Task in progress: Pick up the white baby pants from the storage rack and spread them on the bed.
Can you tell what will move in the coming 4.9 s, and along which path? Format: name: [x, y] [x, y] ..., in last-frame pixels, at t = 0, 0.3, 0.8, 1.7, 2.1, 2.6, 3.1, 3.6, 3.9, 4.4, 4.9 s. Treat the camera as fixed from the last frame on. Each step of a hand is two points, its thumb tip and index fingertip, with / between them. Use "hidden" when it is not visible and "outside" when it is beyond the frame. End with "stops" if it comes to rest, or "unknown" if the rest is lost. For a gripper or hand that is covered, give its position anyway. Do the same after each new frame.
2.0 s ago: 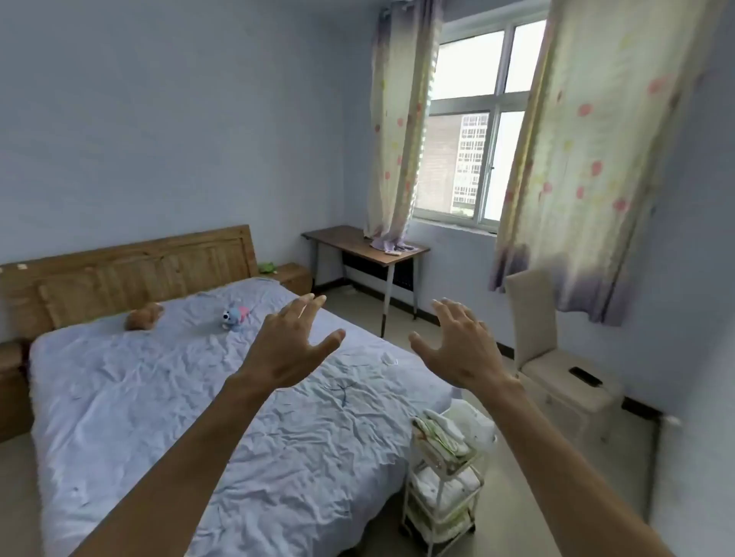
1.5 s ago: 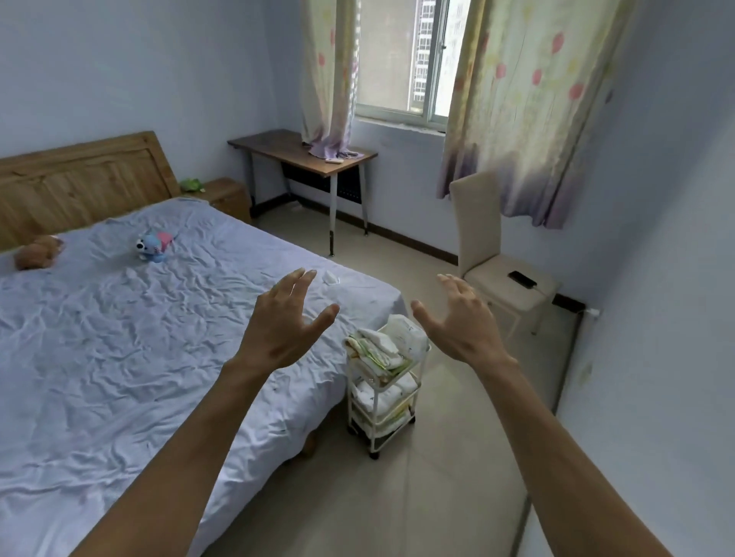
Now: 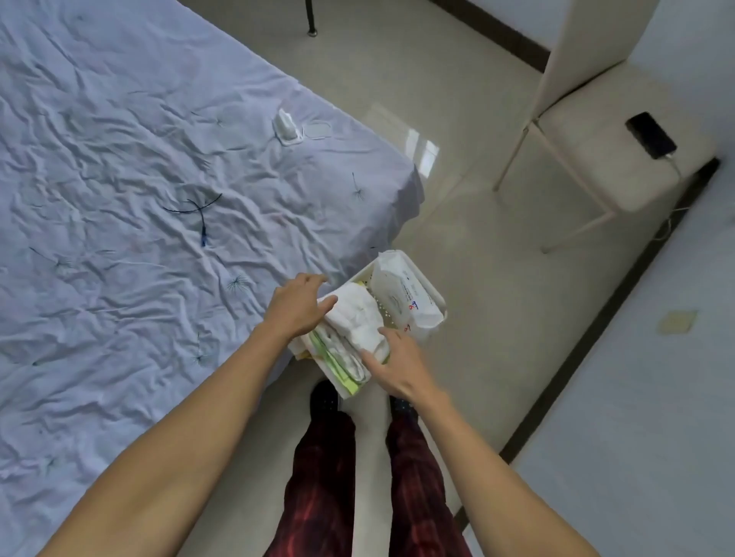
white baby pants: [356, 318] [356, 316] [367, 328] [131, 347] outside outside outside outside [26, 344] [9, 350] [6, 352]
left hand: [336, 295]/[324, 276] [339, 313]/[337, 291] [351, 337]/[365, 296] [77, 427]/outside outside outside outside outside [16, 364]/outside [13, 374]/outside [8, 364]/outside
right hand: [362, 349]/[380, 329] [353, 350]/[363, 342] [373, 355]/[369, 357] [177, 361]/[167, 289] outside outside outside outside [40, 341]/[25, 325] [4, 341]/outside outside

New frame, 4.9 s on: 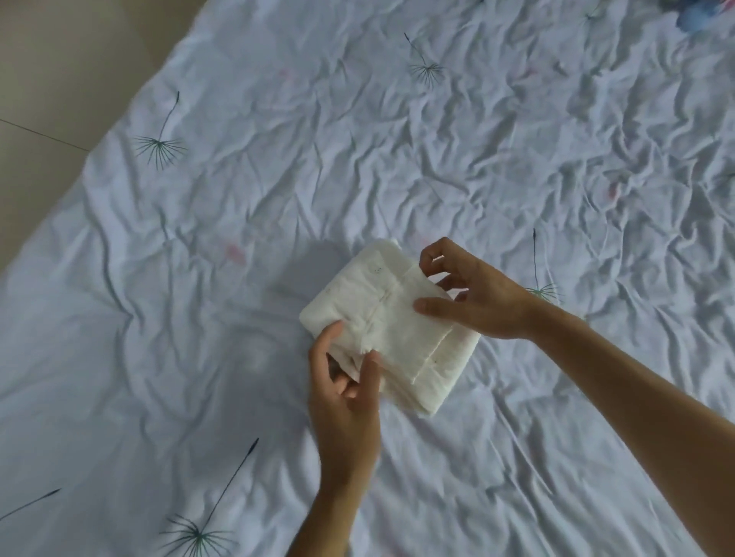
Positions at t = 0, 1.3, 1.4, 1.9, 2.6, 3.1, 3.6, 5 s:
white baby pants: [388, 326] [404, 318] [406, 318] [406, 306] [405, 293] [408, 278] [414, 271] [410, 309]
left hand: [373, 351]/[344, 324] [378, 315]/[386, 278] [381, 296]/[389, 262] [391, 249]/[405, 223] [410, 212]/[417, 197] [426, 168]/[415, 157] [386, 271]/[397, 231] [366, 402]/[389, 370]
right hand: [414, 302]/[422, 270] [423, 342]/[451, 295] [424, 339]/[449, 297] [438, 265]/[446, 244] [440, 216]/[440, 207] [466, 175]/[463, 171] [446, 262]/[446, 246] [396, 422]/[405, 388]

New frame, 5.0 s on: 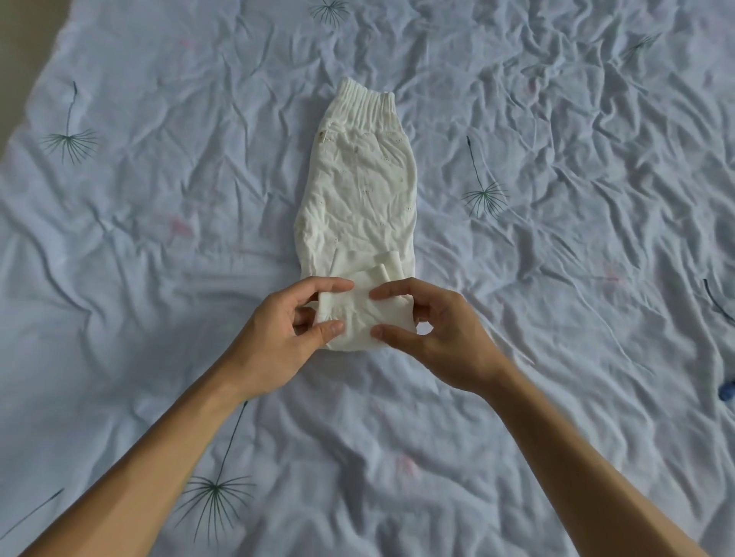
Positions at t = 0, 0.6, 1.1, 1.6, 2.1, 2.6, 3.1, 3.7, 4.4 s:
white baby pants: [359, 224] [359, 243] [358, 253] [358, 268] [366, 271] [359, 280] [360, 274] [331, 254] [305, 213]
left hand: [342, 323]/[354, 284] [352, 339]/[363, 308] [351, 382]/[360, 344] [342, 366]/[350, 342] [372, 245]/[365, 209] [422, 215]/[425, 164] [388, 188]/[400, 181] [298, 170]/[304, 130] [220, 174]/[235, 147]
right hand: [374, 330]/[374, 297] [378, 358]/[374, 335] [377, 381]/[379, 352] [374, 440]/[373, 410] [404, 335]/[407, 314] [395, 334]/[393, 301] [373, 355]/[373, 323] [249, 356]/[251, 281] [135, 328]/[141, 280]

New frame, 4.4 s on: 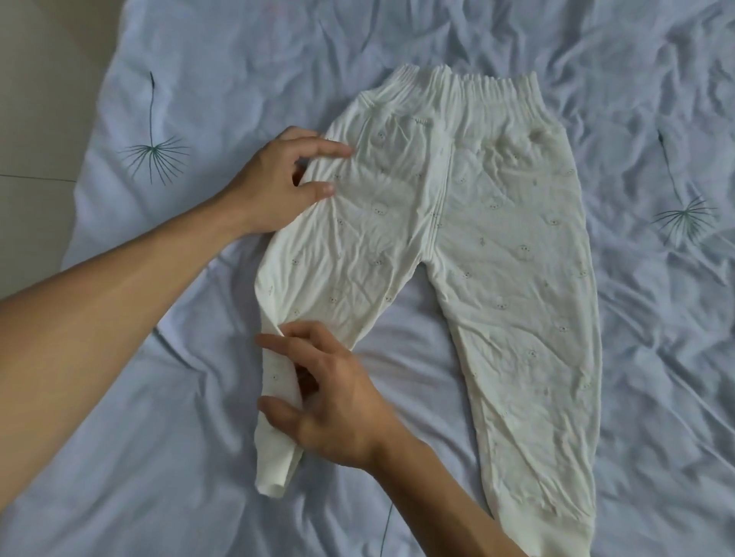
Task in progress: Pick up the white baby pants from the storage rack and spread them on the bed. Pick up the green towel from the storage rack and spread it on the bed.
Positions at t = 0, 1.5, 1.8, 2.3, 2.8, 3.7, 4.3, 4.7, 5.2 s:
white baby pants: [442, 241] [426, 238] stops

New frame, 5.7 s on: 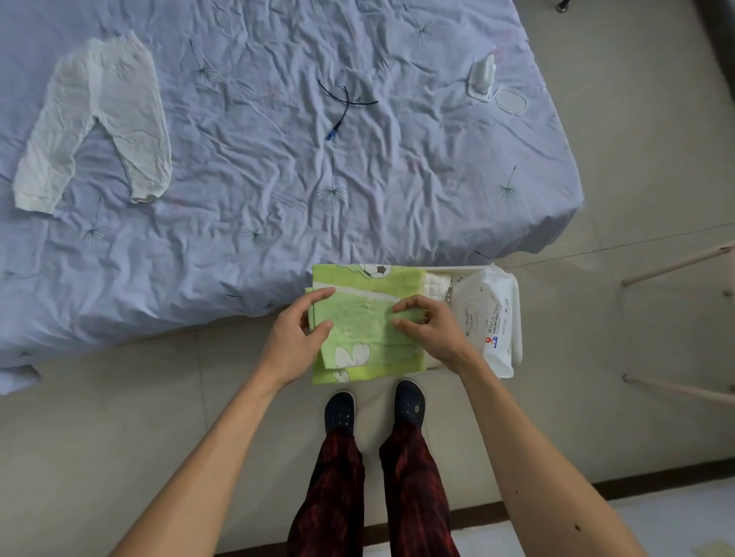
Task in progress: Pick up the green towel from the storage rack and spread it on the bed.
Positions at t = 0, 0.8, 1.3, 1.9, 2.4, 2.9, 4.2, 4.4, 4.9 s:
green patterned towel: [367, 323] [33, 170] outside outside [214, 119] [246, 165] stops
left hand: [330, 323]/[334, 289] outside outside [13, 18]/outside [179, 131]/[167, 90] [220, 180]/[208, 147] [222, 186]/[209, 168] [214, 170]/[203, 159] [220, 161]/[211, 147]
right hand: [393, 323]/[395, 313] [150, 152]/[114, 81] outside outside [248, 119]/[237, 94] [275, 162]/[261, 140] [271, 178]/[276, 152] [268, 168]/[274, 143] [266, 168]/[272, 142]

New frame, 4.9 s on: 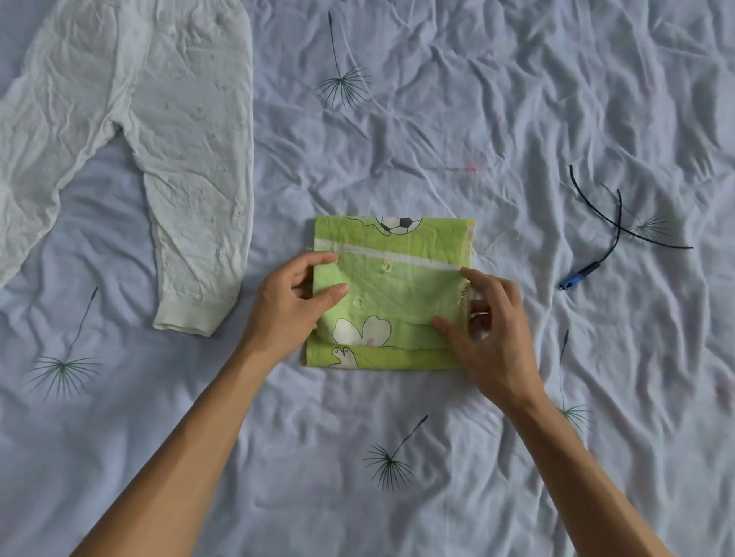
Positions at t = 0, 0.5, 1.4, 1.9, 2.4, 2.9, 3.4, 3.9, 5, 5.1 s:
green patterned towel: [390, 293] [391, 276] [390, 251] [392, 237] [391, 235] [392, 236] [391, 271] [381, 342] [378, 435] [378, 435]
left hand: [345, 284]/[337, 255] [352, 229]/[355, 188] [343, 174]/[341, 145] [344, 137]/[325, 102] [361, 254]/[358, 210] [332, 267]/[326, 230] [321, 324]/[331, 313] [321, 455]/[330, 440] outside/[286, 459] outside/[234, 469]
right hand: [434, 320]/[458, 271] [441, 304]/[449, 268] [440, 166]/[436, 155] [446, 109]/[453, 83] [419, 262]/[421, 210] [439, 273]/[444, 255] [443, 334]/[434, 312] [428, 477]/[425, 481] outside/[456, 480] outside/[512, 490]

